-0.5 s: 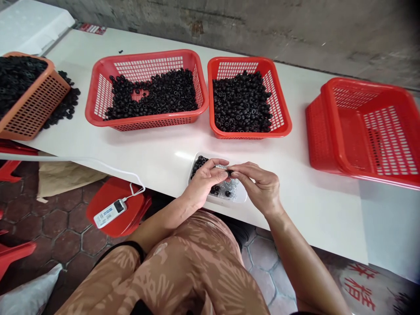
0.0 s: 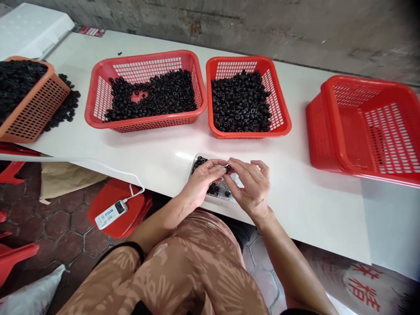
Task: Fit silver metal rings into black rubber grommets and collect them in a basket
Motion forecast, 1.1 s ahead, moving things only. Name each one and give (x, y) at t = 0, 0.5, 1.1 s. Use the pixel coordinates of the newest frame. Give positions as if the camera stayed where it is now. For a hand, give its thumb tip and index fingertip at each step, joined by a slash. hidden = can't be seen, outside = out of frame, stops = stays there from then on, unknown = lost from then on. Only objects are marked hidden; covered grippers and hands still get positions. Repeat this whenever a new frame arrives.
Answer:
left hand: (229, 169)/(228, 166) (231, 174)/(231, 174) (226, 171)/(225, 173)

